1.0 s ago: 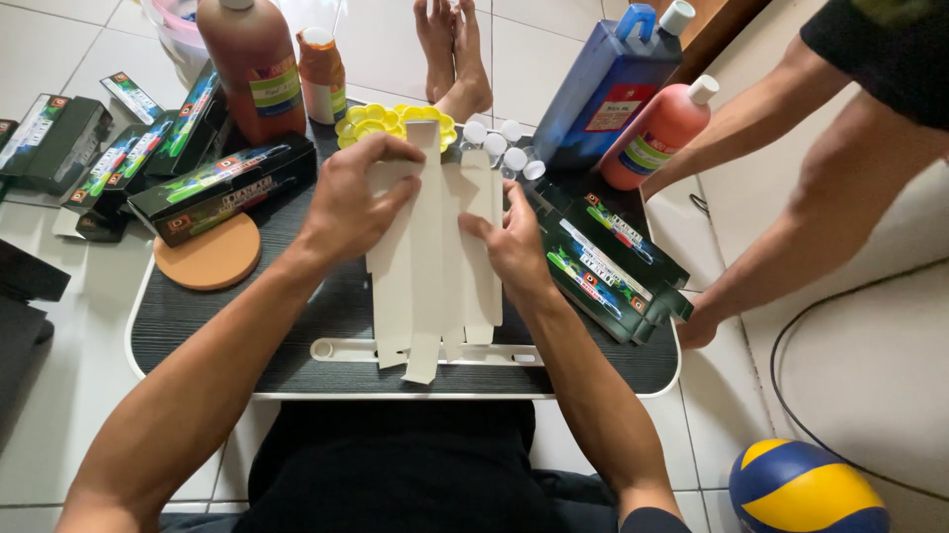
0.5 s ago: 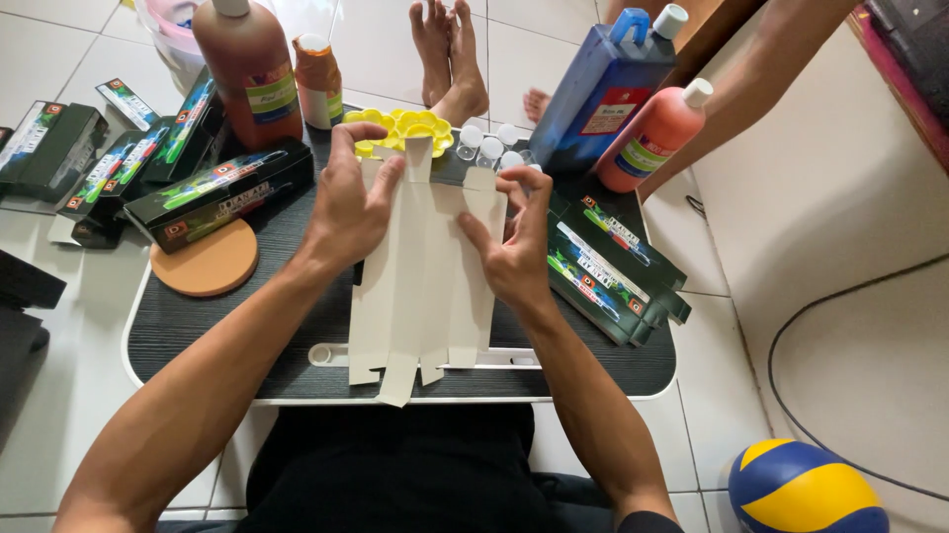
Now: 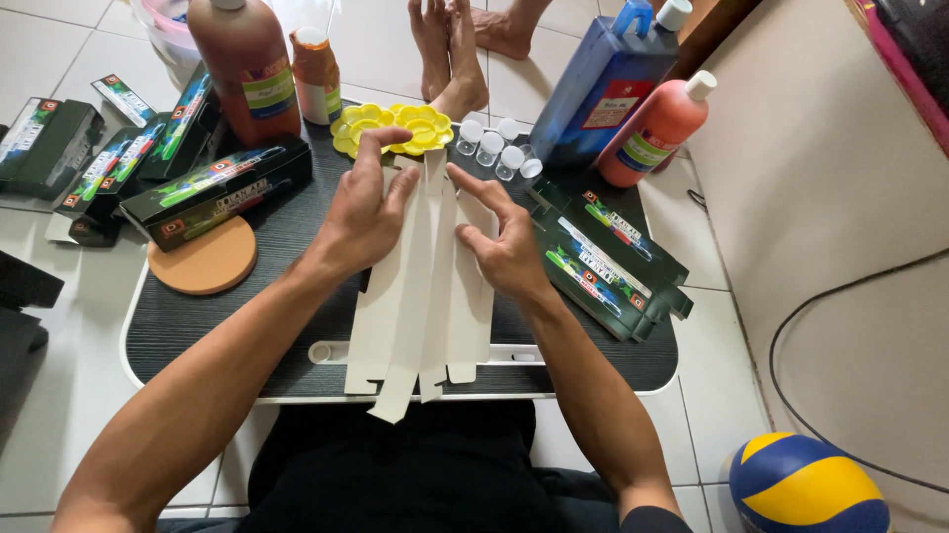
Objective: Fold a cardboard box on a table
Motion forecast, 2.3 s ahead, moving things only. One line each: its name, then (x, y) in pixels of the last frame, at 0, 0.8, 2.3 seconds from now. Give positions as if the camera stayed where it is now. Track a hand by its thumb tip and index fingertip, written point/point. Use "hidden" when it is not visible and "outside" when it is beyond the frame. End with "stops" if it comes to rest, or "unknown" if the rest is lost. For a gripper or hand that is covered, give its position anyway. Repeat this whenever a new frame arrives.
flattened cardboard box with white inside: (424, 289) (453, 259) (470, 210)
left hand: (412, 172)/(405, 134) (481, 242)/(461, 169) (469, 240)/(473, 253)
right hand: (462, 227)/(453, 161) (495, 203)/(519, 188) (520, 176)/(501, 163)

